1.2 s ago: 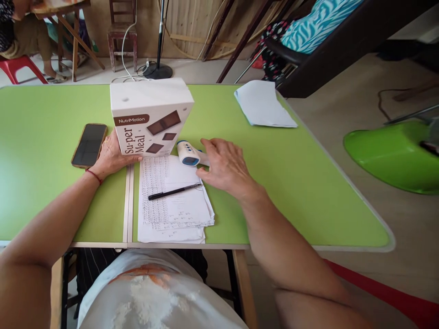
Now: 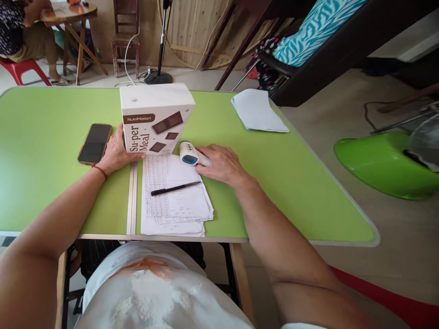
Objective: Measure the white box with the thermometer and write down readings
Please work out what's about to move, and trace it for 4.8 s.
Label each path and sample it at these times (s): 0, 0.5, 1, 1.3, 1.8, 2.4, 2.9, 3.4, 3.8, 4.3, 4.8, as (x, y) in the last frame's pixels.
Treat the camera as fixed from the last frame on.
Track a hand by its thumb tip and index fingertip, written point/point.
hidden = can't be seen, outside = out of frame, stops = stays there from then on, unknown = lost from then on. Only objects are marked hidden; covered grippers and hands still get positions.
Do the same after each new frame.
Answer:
white Super Meal box: (154, 123) (155, 123) (155, 125) (160, 126) (170, 133) (169, 133) (169, 132) (169, 132) (147, 117) (150, 122) (150, 124)
white and blue infrared thermometer: (195, 155) (195, 156) (196, 147) (188, 157) (185, 159) (184, 159) (185, 157) (184, 158) (204, 156) (197, 159) (199, 161)
left hand: (146, 159)/(132, 128) (145, 158)/(130, 126) (145, 150)/(134, 129) (150, 150)/(137, 135) (157, 160)/(145, 142) (155, 166)/(151, 139) (156, 164)/(152, 141) (157, 162)/(151, 139) (141, 149)/(133, 125) (140, 153)/(133, 126) (143, 157)/(139, 133)
right hand: (197, 165)/(193, 153) (197, 165)/(195, 156) (194, 162)/(197, 146) (174, 176)/(178, 171) (172, 175)/(174, 175) (169, 178)/(171, 176) (171, 176)/(171, 174) (171, 179)/(171, 174) (201, 170)/(198, 154) (197, 172)/(195, 160) (196, 186)/(194, 190)

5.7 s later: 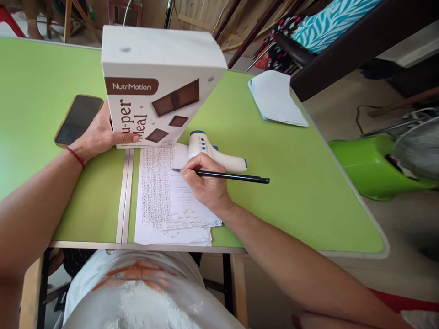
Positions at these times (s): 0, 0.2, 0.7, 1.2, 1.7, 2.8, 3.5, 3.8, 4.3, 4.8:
black pen: (221, 175) (219, 175) (221, 176) (221, 176) (223, 176) (225, 173) (226, 173) (243, 171) (174, 194) (156, 199)
right hand: (183, 169)/(189, 176) (182, 170)/(188, 176) (183, 170)/(190, 177) (184, 170)/(191, 176) (185, 170)/(191, 175) (187, 170)/(192, 174) (187, 170)/(192, 174) (193, 169)/(199, 172) (197, 185)/(189, 192) (204, 164)/(201, 148)

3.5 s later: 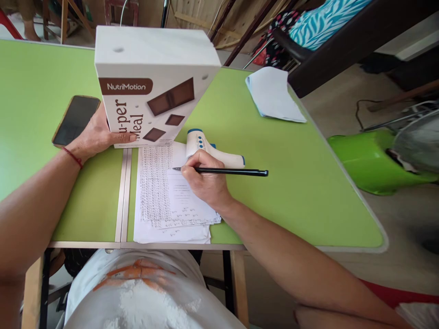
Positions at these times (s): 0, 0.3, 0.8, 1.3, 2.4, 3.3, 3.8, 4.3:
white Super Meal box: (151, 94) (151, 94) (147, 95) (144, 98) (166, 110) (167, 109) (167, 109) (157, 88)
white and blue infrared thermometer: (208, 150) (208, 150) (208, 150) (199, 149) (185, 173) (182, 175) (181, 175) (212, 157)
black pen: (221, 171) (236, 168) (171, 192) (154, 197) stops
left hand: (137, 143)/(132, 115) (138, 144)/(134, 112) (138, 141)/(132, 112) (136, 137)/(128, 106) (155, 138)/(153, 126) (154, 140)/(153, 124) (155, 140)/(154, 124) (144, 125)/(143, 116)
right hand: (184, 169)/(190, 172) (190, 167)/(197, 171) (195, 184)/(187, 190) (202, 162)/(199, 147) (170, 183)/(165, 185) (168, 187)/(168, 187) (167, 189)/(167, 187) (199, 182)/(191, 173)

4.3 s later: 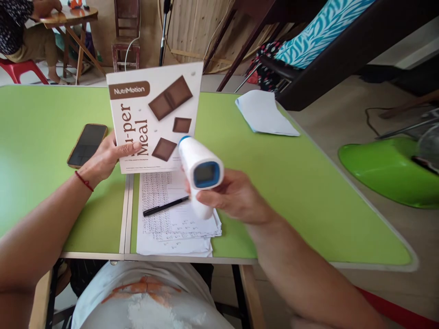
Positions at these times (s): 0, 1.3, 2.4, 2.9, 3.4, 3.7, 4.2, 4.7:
white Super Meal box: (155, 119) (152, 131) stops
black pen: (169, 205) (262, 161) (212, 191) (212, 192) (212, 191) stops
right hand: (192, 195)/(188, 187) (209, 183)/(214, 186) (182, 185)/(184, 190) (181, 186)/(184, 191) (183, 186)/(185, 190) stops

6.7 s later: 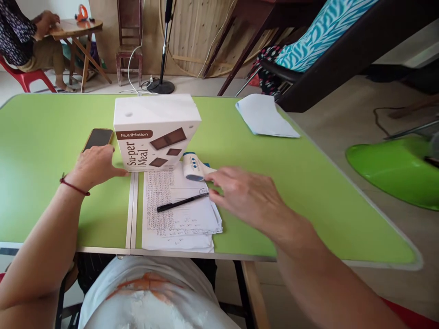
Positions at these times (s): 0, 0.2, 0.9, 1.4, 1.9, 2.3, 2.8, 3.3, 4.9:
white Super Meal box: (155, 136) (155, 137) (161, 131) (164, 135) (165, 133) (164, 134) (163, 134) (162, 134) (157, 133)
white and blue infrared thermometer: (200, 170) (200, 170) (200, 170) (179, 182) (178, 183) (180, 185) (177, 185) (177, 185) (204, 169)
black pen: (183, 201) (183, 201) (183, 201) (183, 201) (183, 201) (183, 201) (183, 201) (183, 201) (221, 184)
left hand: (127, 173)/(113, 163) (141, 170)/(132, 143) (151, 158)/(144, 149) (154, 161)/(144, 152) stops
right hand: (211, 186)/(205, 187) (210, 183)/(207, 172) (190, 192)/(187, 182) (170, 193)/(167, 193) (173, 190)/(164, 198) (174, 189)/(166, 192) (172, 191)/(165, 196) (170, 191)/(166, 193) (186, 184)/(188, 182)

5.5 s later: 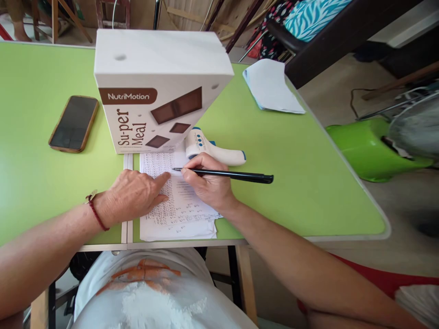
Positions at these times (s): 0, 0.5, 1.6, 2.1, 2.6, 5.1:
black pen: (224, 174) (222, 174) (226, 173) (224, 174) (225, 173) (193, 185)
right hand: (184, 169)/(187, 174) (184, 170)/(188, 176) (187, 169)/(189, 175) (186, 171)/(190, 175) (188, 169)/(190, 174) (216, 181)/(218, 187)

